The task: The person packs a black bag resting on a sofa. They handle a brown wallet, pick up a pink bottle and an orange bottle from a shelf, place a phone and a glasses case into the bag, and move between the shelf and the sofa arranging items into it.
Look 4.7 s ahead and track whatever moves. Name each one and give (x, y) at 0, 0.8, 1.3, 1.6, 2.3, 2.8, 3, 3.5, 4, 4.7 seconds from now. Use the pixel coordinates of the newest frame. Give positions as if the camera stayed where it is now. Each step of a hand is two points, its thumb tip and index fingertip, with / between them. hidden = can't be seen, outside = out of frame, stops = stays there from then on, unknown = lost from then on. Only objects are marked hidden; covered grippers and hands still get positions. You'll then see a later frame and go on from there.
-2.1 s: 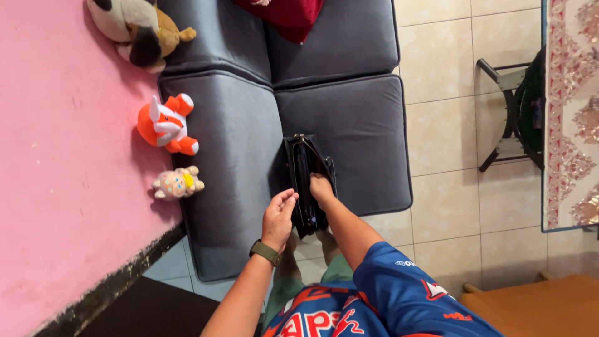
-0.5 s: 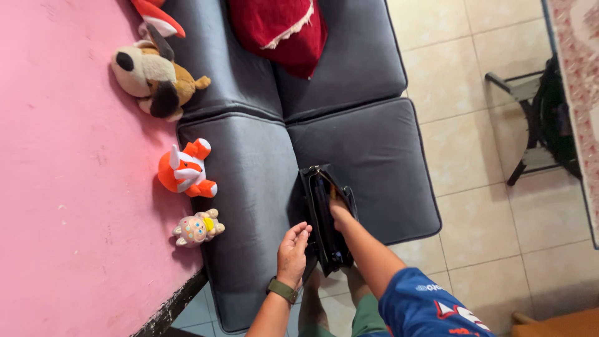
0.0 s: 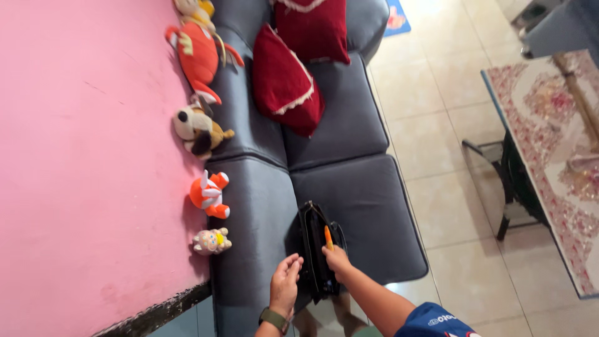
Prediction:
orange and yellow tube-shaped bottle: (328, 241) (309, 305) outside outside outside outside outside outside outside outside
left hand: (296, 263)/(298, 256) (287, 304)/(287, 291) outside outside outside outside outside outside outside outside
right hand: (321, 245)/(321, 248) (306, 321)/(307, 323) outside outside outside outside outside outside outside outside

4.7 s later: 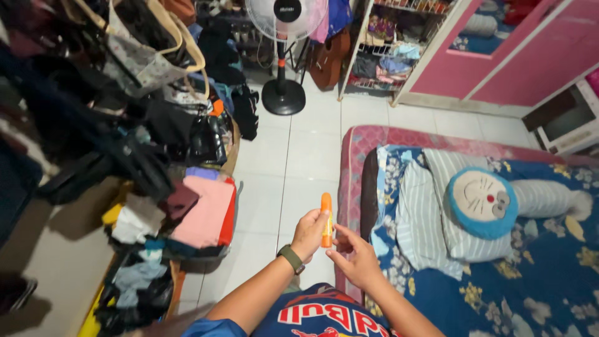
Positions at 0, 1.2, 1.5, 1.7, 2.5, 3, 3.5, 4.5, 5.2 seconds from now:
orange and yellow tube-shaped bottle: (327, 220) (305, 33) (286, 10) outside outside outside outside outside outside
left hand: (325, 212)/(330, 221) (304, 34)/(302, 35) (284, 14)/(281, 17) outside outside outside outside outside outside
right hand: (329, 253)/(336, 225) (313, 43)/(311, 30) (292, 17)/(288, 1) outside outside outside outside outside outside

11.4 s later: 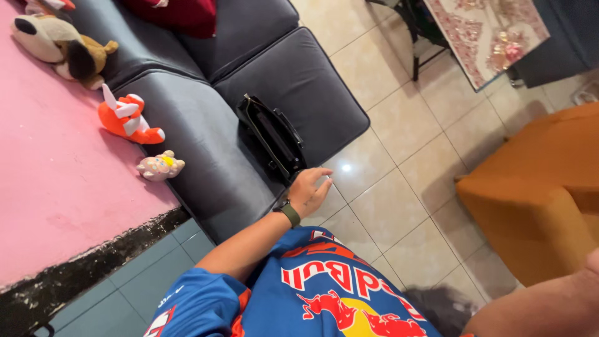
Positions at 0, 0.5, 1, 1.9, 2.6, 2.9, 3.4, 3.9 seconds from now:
black smartphone: hidden hidden hidden hidden hidden hidden (292, 137) (302, 127)
left hand: (330, 181)/(329, 173) (284, 155)/(283, 150) (275, 147)/(275, 140) (274, 153)/(275, 137) (272, 154)/(274, 136) (275, 153)/(274, 136) (280, 155)/(275, 135) (275, 144)/(271, 141)

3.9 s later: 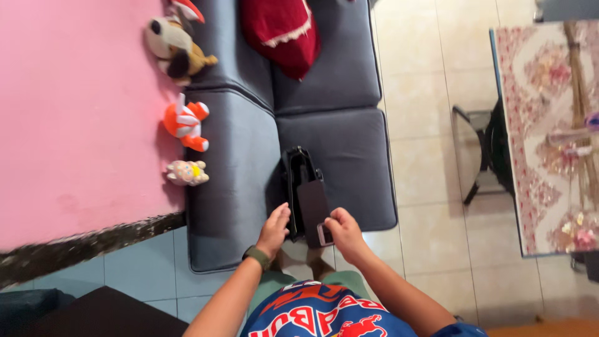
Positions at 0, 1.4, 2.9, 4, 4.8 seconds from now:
black smartphone: (315, 213) outside outside outside outside
left hand: (286, 212)/(286, 205) outside outside outside outside
right hand: (327, 220)/(327, 221) outside outside outside outside

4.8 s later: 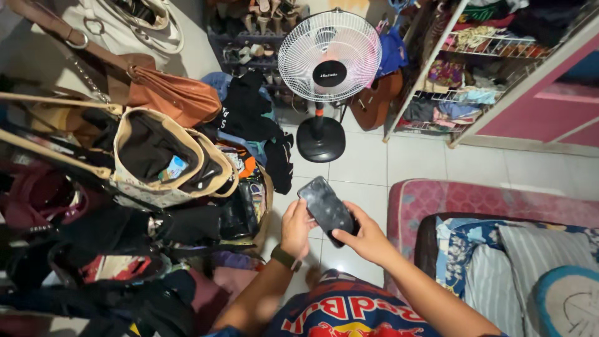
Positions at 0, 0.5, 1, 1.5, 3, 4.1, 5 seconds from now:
black smartphone: (328, 212) (296, 162) (295, 98) (273, 48) outside stops
left hand: (302, 202)/(313, 201) (274, 159)/(282, 160) (274, 95)/(282, 95) (251, 48)/(260, 46) (211, 13)/(213, 12) (217, 7)/(219, 8) (219, 68)/(219, 66)
right hand: (335, 235)/(341, 205) (301, 183)/(311, 147) (305, 109)/(307, 78) (283, 61)/(281, 26) outside outside (252, 34)/(244, 28)

